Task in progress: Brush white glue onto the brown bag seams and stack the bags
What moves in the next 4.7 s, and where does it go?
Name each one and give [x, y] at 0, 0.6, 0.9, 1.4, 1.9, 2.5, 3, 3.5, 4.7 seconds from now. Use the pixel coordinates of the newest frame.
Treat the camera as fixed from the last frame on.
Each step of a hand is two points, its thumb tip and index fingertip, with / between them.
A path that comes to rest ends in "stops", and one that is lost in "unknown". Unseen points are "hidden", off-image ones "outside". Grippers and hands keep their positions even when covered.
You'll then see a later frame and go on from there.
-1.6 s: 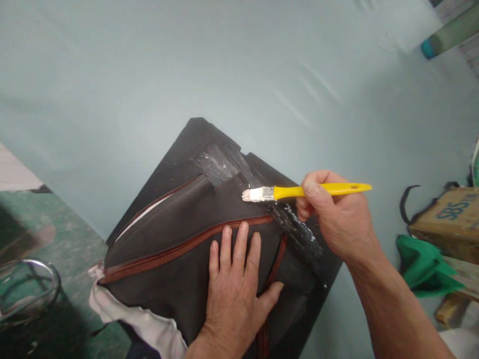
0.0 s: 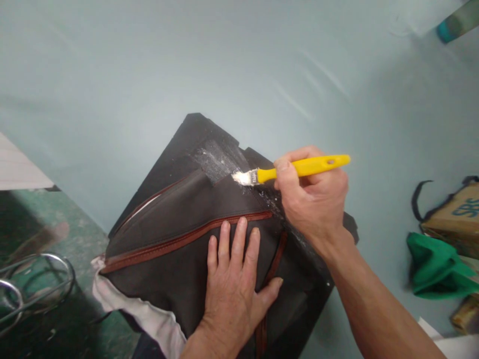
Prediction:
yellow-handled glue brush: [290, 170] [297, 186] [316, 228] [338, 255] [351, 277] [371, 310] [367, 295] [352, 259] [328, 302]
dark brown bag with reddish zippers: [198, 260] [196, 261] [193, 255] [190, 248] [190, 249] [197, 252] [200, 251] [193, 249] [201, 258]
left hand: [277, 276]/[256, 231] [278, 274]/[258, 231] [275, 271]/[257, 230] [268, 264]/[252, 225] [263, 261]/[248, 221] [265, 261]/[246, 218] [268, 264]/[250, 218] [266, 267]/[248, 218] [264, 263]/[244, 215]
right hand: [281, 160]/[274, 174] [285, 176]/[276, 187] [302, 208]/[300, 220] [317, 232]/[312, 241] [335, 259]/[327, 267] [363, 296]/[357, 305] [359, 282]/[354, 294] [343, 257]/[328, 256] [328, 309]/[328, 310]

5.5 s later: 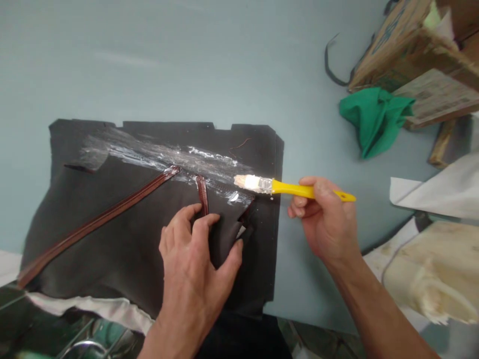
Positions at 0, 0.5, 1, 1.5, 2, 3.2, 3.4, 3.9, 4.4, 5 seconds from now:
yellow-handled glue brush: [294, 189] [273, 189] [267, 197] [274, 206] [253, 167] [205, 149] [195, 153] [194, 151] [192, 134] [149, 131]
dark brown bag with reddish zippers: [133, 241] [128, 239] [123, 239] [122, 242] [127, 242] [138, 247] [135, 247] [135, 250] [135, 251] [139, 251]
left hand: [229, 237]/[216, 218] [222, 224]/[212, 244] [214, 226]/[206, 249] [213, 228]/[204, 250] [212, 227]/[202, 252] [209, 234]/[200, 258] [209, 236]/[197, 262] [207, 239]/[196, 263] [203, 247]/[192, 270] [198, 258]/[185, 282]
right hand: [312, 180]/[299, 186] [288, 171]/[279, 181] [281, 175]/[275, 191] [292, 188]/[284, 198] [260, 150]/[259, 164] [188, 131]/[208, 147] [187, 134]/[201, 145] [186, 137]/[206, 146] [186, 125]/[197, 131] [134, 120]/[157, 124]

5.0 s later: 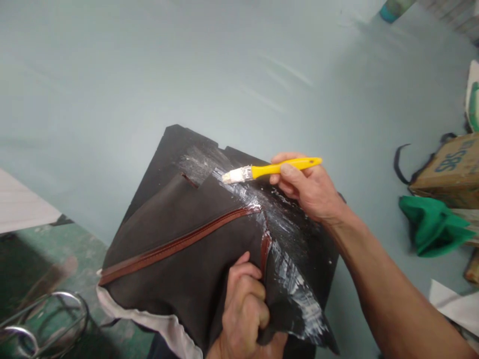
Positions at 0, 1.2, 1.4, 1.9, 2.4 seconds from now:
yellow-handled glue brush: [271, 170] [306, 208] [270, 173] [346, 243] [380, 278]
dark brown bag with reddish zippers: [202, 269] [199, 263] [195, 258] [192, 254] [189, 247]
left hand: [267, 303]/[262, 332] [279, 278]/[277, 298] [279, 277]/[276, 297] [279, 273]/[278, 291] [277, 270]/[280, 283]
right hand: [280, 164]/[270, 162] [294, 199]/[291, 209] [263, 174]/[258, 183] [327, 230]/[323, 241] [364, 262]/[360, 275]

